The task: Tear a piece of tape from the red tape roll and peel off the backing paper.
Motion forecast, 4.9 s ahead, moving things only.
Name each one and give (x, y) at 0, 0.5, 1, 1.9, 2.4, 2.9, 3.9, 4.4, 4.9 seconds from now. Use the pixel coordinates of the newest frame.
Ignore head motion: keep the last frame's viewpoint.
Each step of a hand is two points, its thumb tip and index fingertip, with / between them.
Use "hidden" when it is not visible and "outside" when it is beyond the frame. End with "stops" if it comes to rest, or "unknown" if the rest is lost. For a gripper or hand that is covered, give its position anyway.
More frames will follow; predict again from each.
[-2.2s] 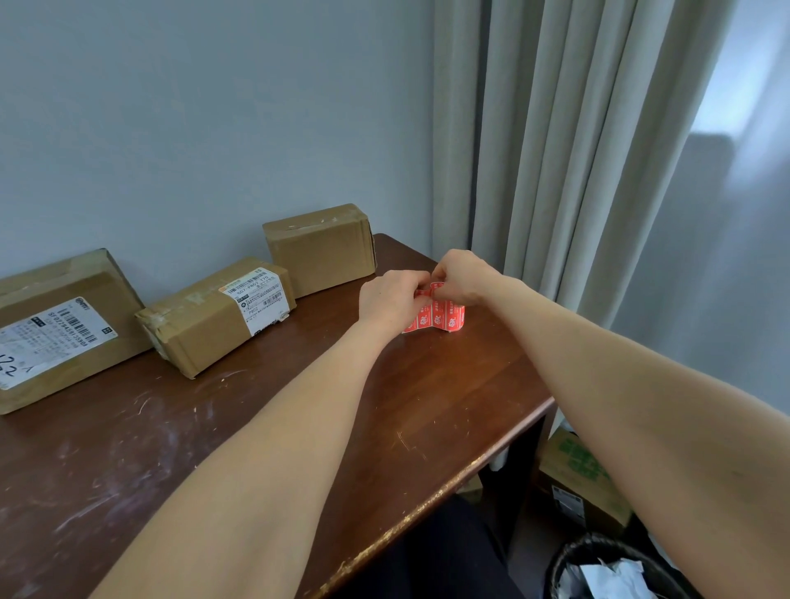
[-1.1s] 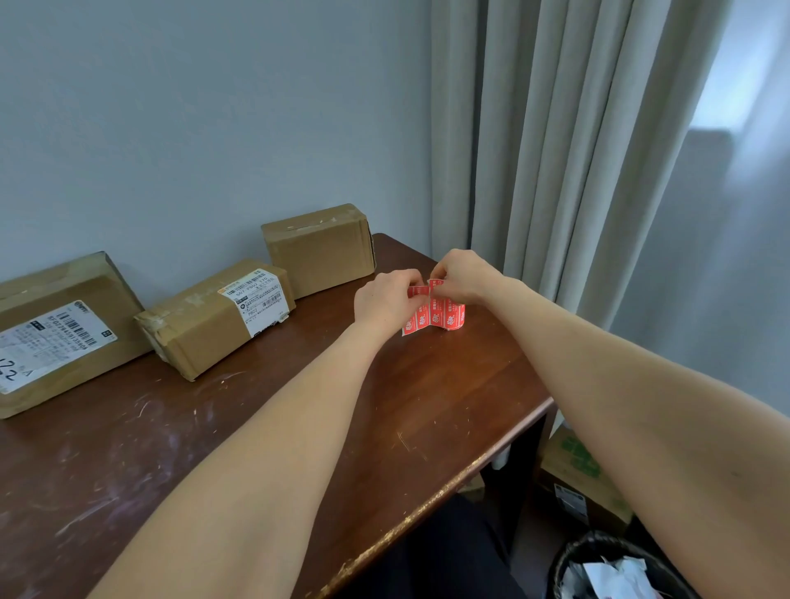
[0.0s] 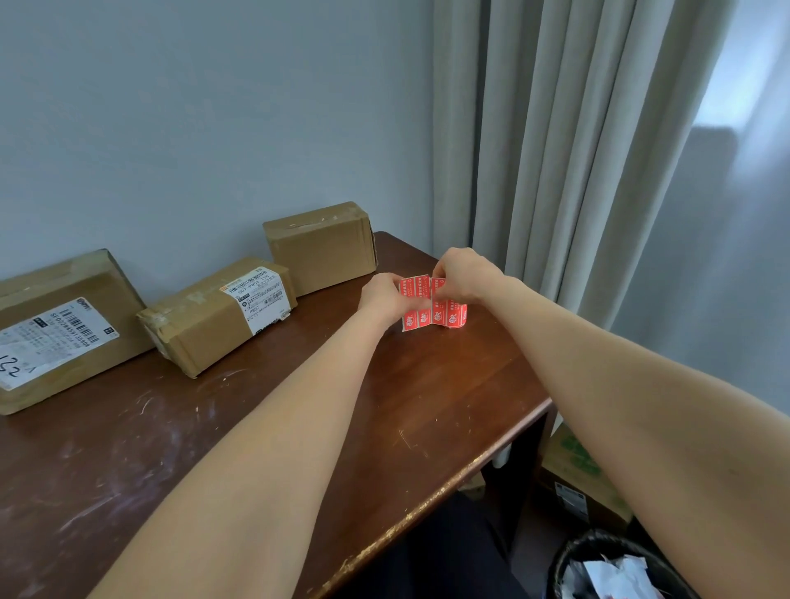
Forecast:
red tape roll: (449, 304) (451, 304) (451, 304) (468, 304) stops
red tape piece with backing paper: (416, 303) (416, 300) (417, 300) (399, 293) (392, 290) (390, 288) (333, 320) (343, 319) (351, 313)
left hand: (431, 302)/(407, 283) (425, 309)/(400, 292) (425, 306)/(405, 299) (405, 296)/(387, 293) (398, 295)/(380, 288) (394, 291)/(380, 288) (326, 328)/(322, 330) (322, 311)/(325, 309) (333, 324)/(333, 322)
right hand: (429, 294)/(433, 278) (428, 294)/(433, 279) (430, 292)/(434, 279) (454, 289)/(447, 270) (437, 304)/(452, 261) (426, 292)/(451, 245) (342, 314)/(341, 316) (344, 310)/(351, 308) (357, 306)/(362, 304)

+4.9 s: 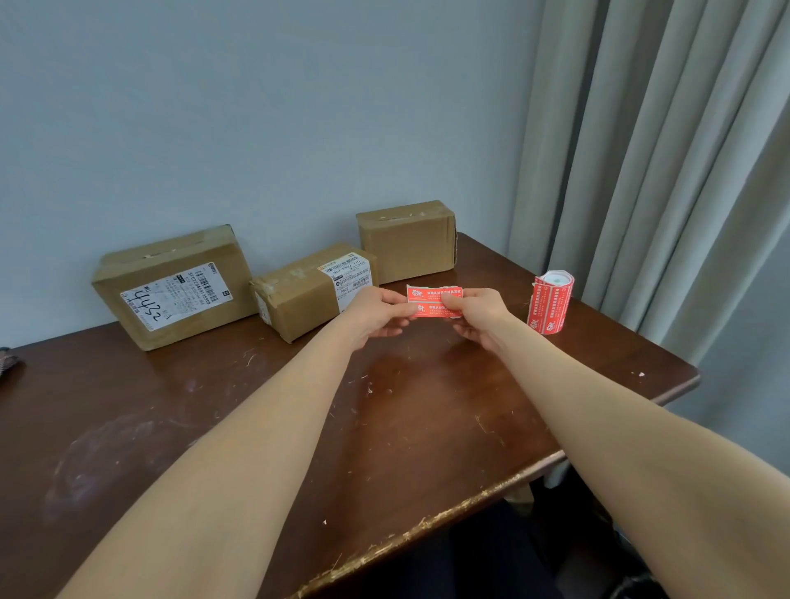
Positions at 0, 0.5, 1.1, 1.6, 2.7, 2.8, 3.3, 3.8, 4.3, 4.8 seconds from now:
red tape piece with backing paper: (434, 303) (439, 301) (436, 307) (438, 310) (443, 311) (443, 311) (436, 298) (431, 295) (413, 297) (440, 328)
red tape sticker strip: (434, 294) (436, 293) (435, 300) (437, 302) (437, 288) (436, 287) (434, 284) (434, 280) (448, 272) (463, 251)
left hand: (418, 310)/(417, 309) (418, 303)/(419, 302) (426, 307)/(429, 302) (427, 309)/(435, 302) (429, 298)/(424, 292) (424, 299)/(416, 287) (424, 290)/(422, 288) (414, 290)/(411, 286) (391, 299)/(386, 289) (418, 335)/(418, 321)
right hand: (440, 297)/(444, 297) (441, 291)/(457, 280) (433, 294)/(429, 295) (438, 293)/(433, 297) (453, 285)/(443, 291) (453, 281)/(446, 288) (444, 281)/(438, 285) (446, 276)/(442, 280) (472, 269)/(463, 272) (481, 255)/(473, 258)

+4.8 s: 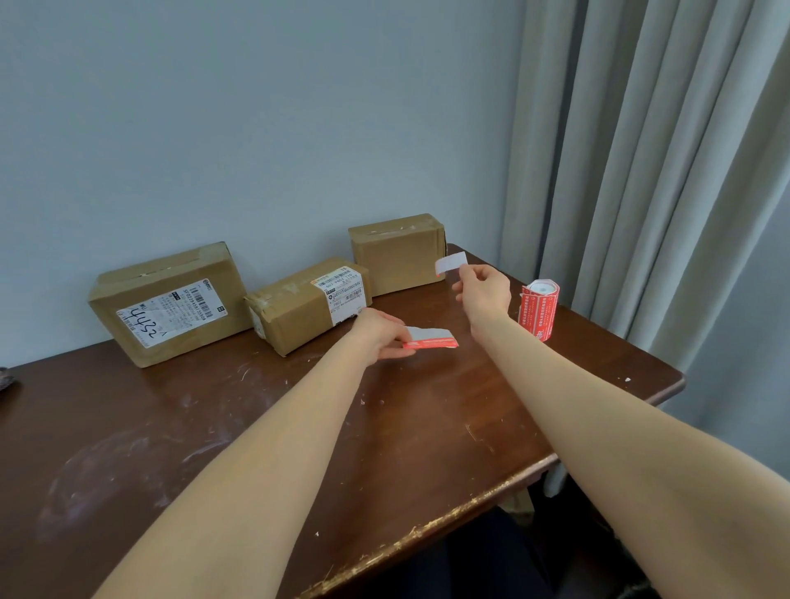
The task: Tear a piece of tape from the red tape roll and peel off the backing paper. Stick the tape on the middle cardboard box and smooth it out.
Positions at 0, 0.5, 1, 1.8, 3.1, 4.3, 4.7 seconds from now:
red tape piece with backing paper: (431, 338) (457, 366) stops
red tape sticker strip: (451, 263) (428, 254) (351, 233) (373, 261) (374, 263) (352, 268) (348, 269)
long cardboard box with white label: (309, 305) (309, 305) (314, 303) (346, 317) (376, 324) stops
left hand: (409, 346)/(409, 332) (413, 322)/(409, 326) (262, 282)/(241, 271) (290, 306)/(276, 305) (362, 256)/(366, 264) (332, 266)/(327, 271) (324, 265)/(318, 270)
right hand: (469, 266)/(461, 269) (443, 260)/(438, 268) (362, 239)/(375, 254) (385, 260)/(404, 270) (388, 252)/(386, 256) (380, 249)/(390, 261) (370, 258)/(378, 265)

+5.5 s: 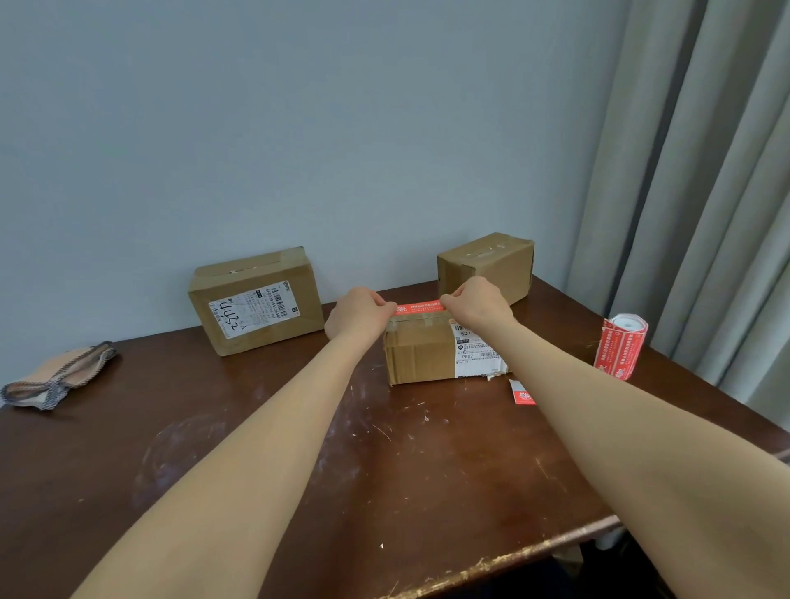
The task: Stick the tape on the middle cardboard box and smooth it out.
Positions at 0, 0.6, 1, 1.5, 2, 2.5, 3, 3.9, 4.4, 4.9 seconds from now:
left hand: (391, 298)/(386, 307) (394, 309)/(386, 312) (397, 311)/(387, 314) (401, 318)/(388, 322) (403, 322)/(382, 329) (404, 306)/(415, 295) (411, 320)/(416, 307) (415, 331)/(403, 317) (418, 327)/(400, 308) (417, 326)/(403, 307)
right hand: (451, 300)/(460, 313) (450, 307)/(458, 317) (449, 308)/(457, 318) (447, 311)/(456, 317) (451, 314)/(457, 315) (446, 298)/(428, 300) (430, 311)/(410, 313) (455, 311)/(447, 310) stops

